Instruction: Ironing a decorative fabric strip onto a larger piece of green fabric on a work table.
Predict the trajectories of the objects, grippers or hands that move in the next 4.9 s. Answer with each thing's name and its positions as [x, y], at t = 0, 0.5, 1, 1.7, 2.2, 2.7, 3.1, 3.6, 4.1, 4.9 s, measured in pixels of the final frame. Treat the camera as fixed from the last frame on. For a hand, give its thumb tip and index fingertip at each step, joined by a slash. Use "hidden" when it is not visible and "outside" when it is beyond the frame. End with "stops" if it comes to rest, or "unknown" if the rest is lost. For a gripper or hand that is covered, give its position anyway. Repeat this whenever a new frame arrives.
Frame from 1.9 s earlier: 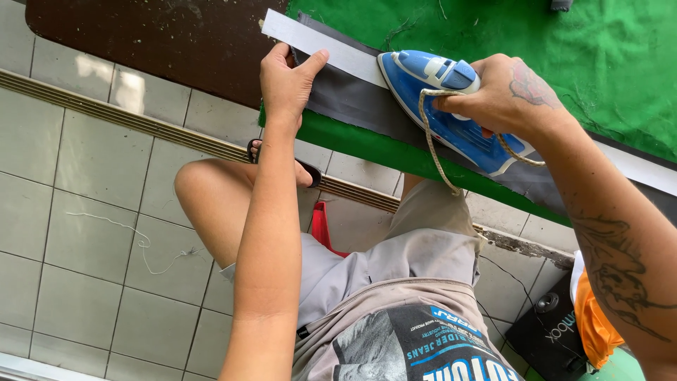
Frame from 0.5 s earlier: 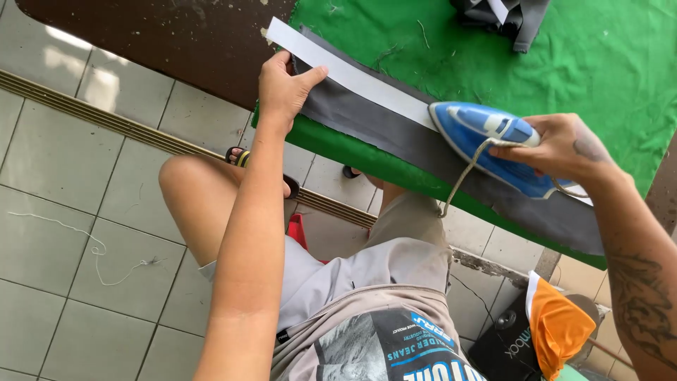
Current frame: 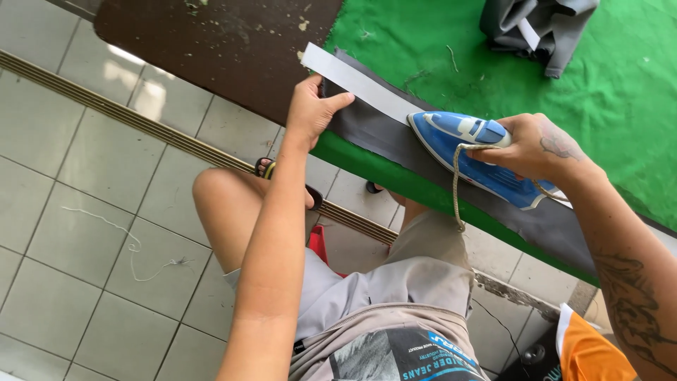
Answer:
blue and white steam iron: [476, 155] [456, 142] [426, 126] [405, 103] [415, 103] [395, 78] [384, 96] [428, 145] outside outside
long dark gray fabric with white strip: [450, 166] [451, 167] [433, 156] [427, 147] [394, 136] [368, 114] [424, 148] [488, 184] [464, 166] [464, 166]
left hand: [352, 96]/[347, 85] [349, 86]/[346, 84] [327, 94]/[323, 91] [307, 93]/[315, 102] [310, 91]/[316, 99] [313, 92]/[320, 99] [304, 95]/[304, 103] [321, 94]/[316, 96] [373, 218]/[371, 216] [394, 280]/[384, 286]
right hand: [469, 152]/[483, 160] [442, 136]/[463, 146] [410, 114]/[442, 122] [386, 87]/[415, 96] [407, 98]/[428, 107] [382, 69]/[407, 83] [361, 72]/[395, 88] [420, 142]/[435, 142] [662, 316]/outside outside

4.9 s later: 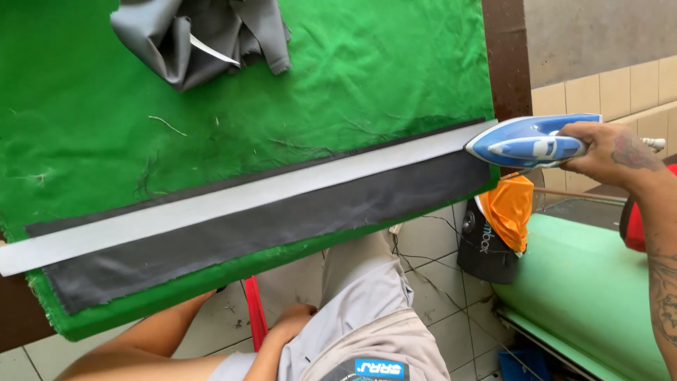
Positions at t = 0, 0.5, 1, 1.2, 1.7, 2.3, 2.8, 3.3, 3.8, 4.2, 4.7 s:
blue and white steam iron: [534, 142] [501, 147] [502, 154] [492, 155] [483, 152] [479, 151] [479, 142] [496, 148] [523, 152] [498, 159] [480, 164]
left hand: [321, 319]/[319, 325] [334, 323]/[331, 323] [323, 292]/[327, 296] [275, 259]/[280, 254] [292, 215]/[282, 195] [274, 210]/[264, 183] [250, 215]/[233, 177] [247, 216]/[222, 182] [249, 213]/[220, 193] [258, 225]/[229, 194] [254, 235]/[235, 214]
right hand: [561, 165]/[558, 145] [527, 160]/[528, 147] [518, 161]/[517, 148] [503, 159]/[502, 143] [493, 160]/[495, 131] [487, 161]/[492, 140] [486, 156]/[488, 133] [514, 154]/[517, 136] [538, 162]/[536, 134] [514, 167]/[512, 147] [491, 173]/[490, 156]

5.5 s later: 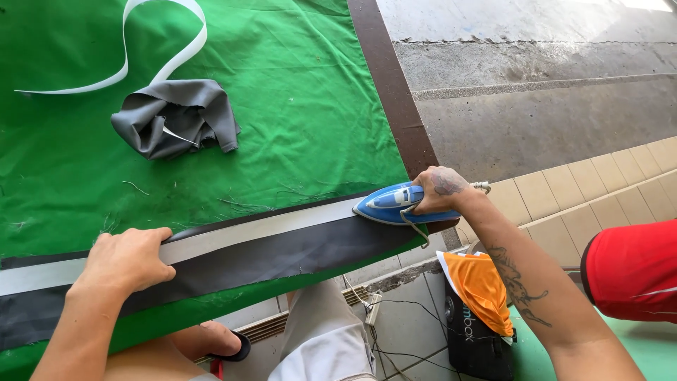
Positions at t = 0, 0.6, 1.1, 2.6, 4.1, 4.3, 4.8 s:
blue and white steam iron: [402, 204] [372, 211] [360, 216] [401, 213] [386, 211] [385, 209] [394, 194]
left hand: [159, 269]/[168, 239] [156, 272]/[162, 244] [142, 276]/[147, 248] [150, 267]/[147, 240] [395, 304]/[401, 283] [400, 308]/[395, 288] [403, 316]/[396, 321]
right hand: [409, 214]/[413, 197] [379, 220]/[390, 210] [366, 222]/[377, 213] [404, 218]/[407, 208] [375, 191]/[391, 204] [375, 185]/[391, 201] [396, 169]/[410, 187]

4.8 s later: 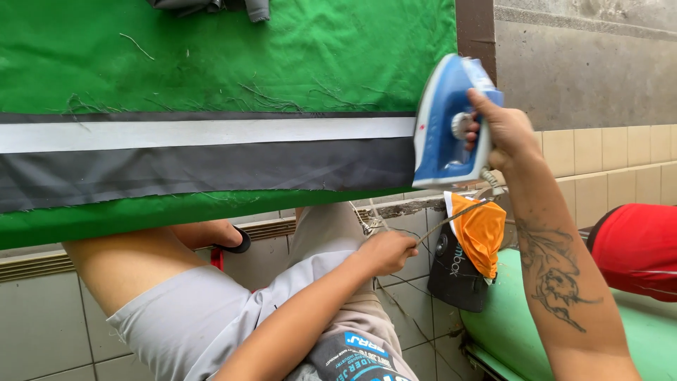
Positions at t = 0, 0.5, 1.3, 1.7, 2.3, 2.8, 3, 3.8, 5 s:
blue and white steam iron: [453, 124] [486, 153] [453, 170] [432, 170] [420, 146] [413, 154] [413, 153] [409, 165] [396, 169]
left hand: [418, 253]/[409, 255] [443, 233]/[426, 249] [405, 123]/[412, 103] [348, 82]/[354, 55] [333, 132]/[339, 125] [334, 131]/[337, 123] [331, 133]/[342, 120] [353, 136]/[361, 102] [333, 149]/[338, 114]
right hand: [466, 94]/[475, 120] [495, 149]/[502, 151] [466, 148]/[468, 160] [437, 159]/[445, 169] [428, 125]/[429, 137] [417, 152]/[424, 156] [418, 153]/[427, 157] [413, 162]/[422, 168] [399, 173]/[405, 183]

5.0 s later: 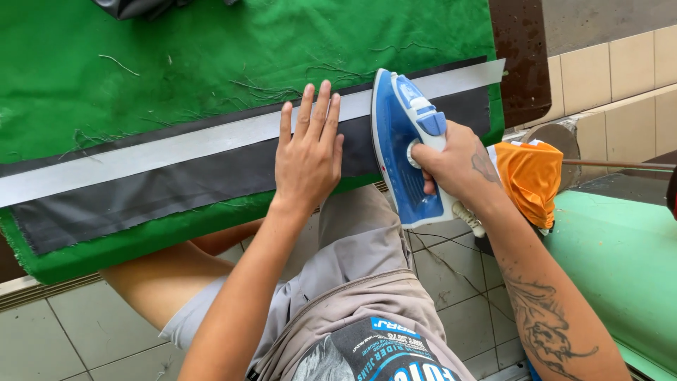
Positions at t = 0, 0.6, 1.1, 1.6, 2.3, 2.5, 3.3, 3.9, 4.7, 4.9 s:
blue and white steam iron: [413, 148] [397, 113] [397, 104] [461, 88] [419, 114] [410, 131] [383, 135] [368, 117] [374, 140] [387, 146]
left hand: [341, 133]/[339, 94] [339, 147]/[324, 106] [316, 148]/[294, 108] [317, 149]/[294, 109] unknown
right hand: [418, 153]/[426, 163] [393, 106]/[404, 122] [394, 88]/[406, 95] [462, 77]/[481, 92] [418, 100]/[433, 104] [419, 131]/[428, 132] [399, 142]/[409, 142] [367, 112]/[382, 116] [387, 142]/[399, 140] [403, 152]/[410, 149]

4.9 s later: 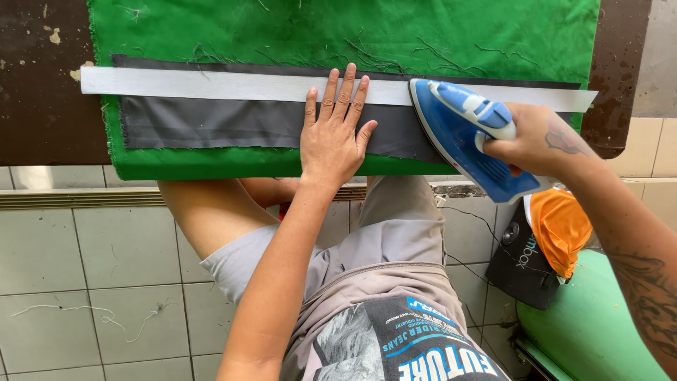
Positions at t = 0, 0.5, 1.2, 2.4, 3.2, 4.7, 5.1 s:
blue and white steam iron: [473, 135] [475, 115] [540, 123] [497, 114] [517, 111] [418, 114] [454, 121]
long dark gray fabric with white strip: [342, 108] [342, 108] [342, 108] [342, 108] [361, 112] [338, 127] [343, 130]
left hand: [375, 121]/[366, 78] [376, 119]/[368, 76] [377, 123]/[367, 78] [141, 113]/[90, 113] [145, 108]/[114, 106] [167, 59]/[161, 76] [191, 70]/[180, 113]
right hand: [488, 145]/[496, 143] [482, 119]/[497, 120] [548, 133]/[553, 114] [499, 122]/[503, 108] [518, 115]/[525, 102] [418, 120]/[421, 108] [464, 127]/[463, 116]

